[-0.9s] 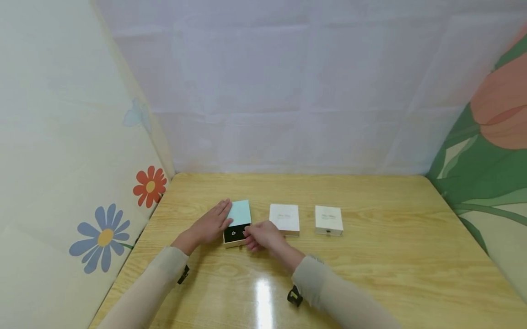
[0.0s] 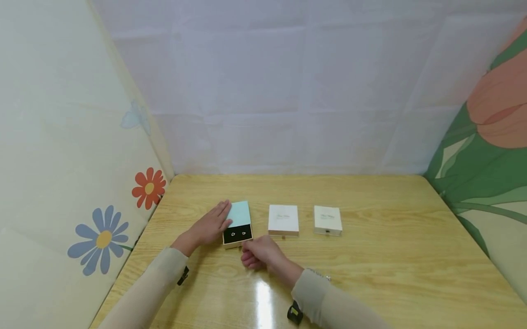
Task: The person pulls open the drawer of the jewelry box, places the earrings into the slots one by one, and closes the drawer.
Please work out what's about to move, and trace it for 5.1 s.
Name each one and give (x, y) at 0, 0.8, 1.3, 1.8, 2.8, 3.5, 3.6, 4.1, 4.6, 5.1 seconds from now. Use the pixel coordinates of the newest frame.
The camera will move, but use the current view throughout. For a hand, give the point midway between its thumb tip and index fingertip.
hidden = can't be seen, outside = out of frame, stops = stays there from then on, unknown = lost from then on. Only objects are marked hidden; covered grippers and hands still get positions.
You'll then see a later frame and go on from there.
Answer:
right hand: (244, 254) (237, 254) (236, 254) (235, 252) (235, 243) (235, 243) (235, 243) (235, 239) stops

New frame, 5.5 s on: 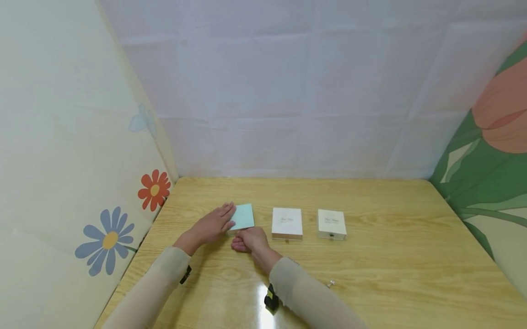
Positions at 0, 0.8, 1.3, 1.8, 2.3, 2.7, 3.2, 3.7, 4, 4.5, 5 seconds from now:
right hand: (238, 238) (246, 242) (265, 241) (279, 240) (289, 243) (292, 243) (289, 242) (289, 240) (289, 240) (289, 243) (289, 245)

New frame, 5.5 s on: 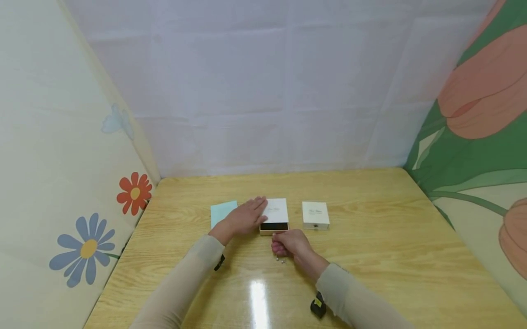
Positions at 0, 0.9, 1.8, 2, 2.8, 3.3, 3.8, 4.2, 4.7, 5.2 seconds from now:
small silver earring: (283, 261) (283, 261) (283, 261) (283, 261) (283, 261) (283, 261) (283, 261) (284, 256) (284, 246) (283, 237)
right hand: (276, 241) (276, 249) (277, 253) (279, 254) (284, 264) (285, 267) (288, 267) (289, 262) (288, 252) (286, 240)

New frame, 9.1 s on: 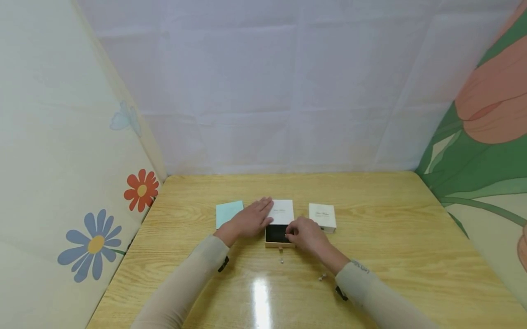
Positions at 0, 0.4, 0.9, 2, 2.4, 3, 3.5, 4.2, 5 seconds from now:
right hand: (290, 238) (290, 239) (290, 238) (283, 259) (283, 265) (284, 266) (285, 265) (287, 268) (284, 263)

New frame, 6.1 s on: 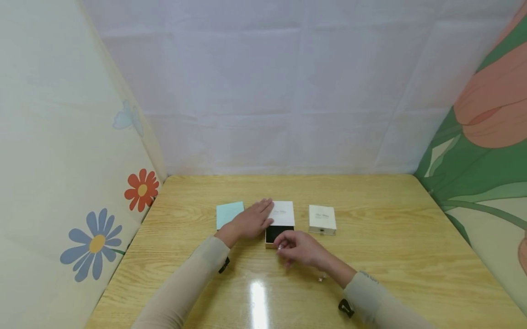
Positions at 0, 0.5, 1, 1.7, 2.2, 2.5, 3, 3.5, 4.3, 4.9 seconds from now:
small silver earring: (279, 248) (281, 242) (281, 237) (277, 235) stops
right hand: (281, 253) (281, 246) (283, 241) (279, 239) stops

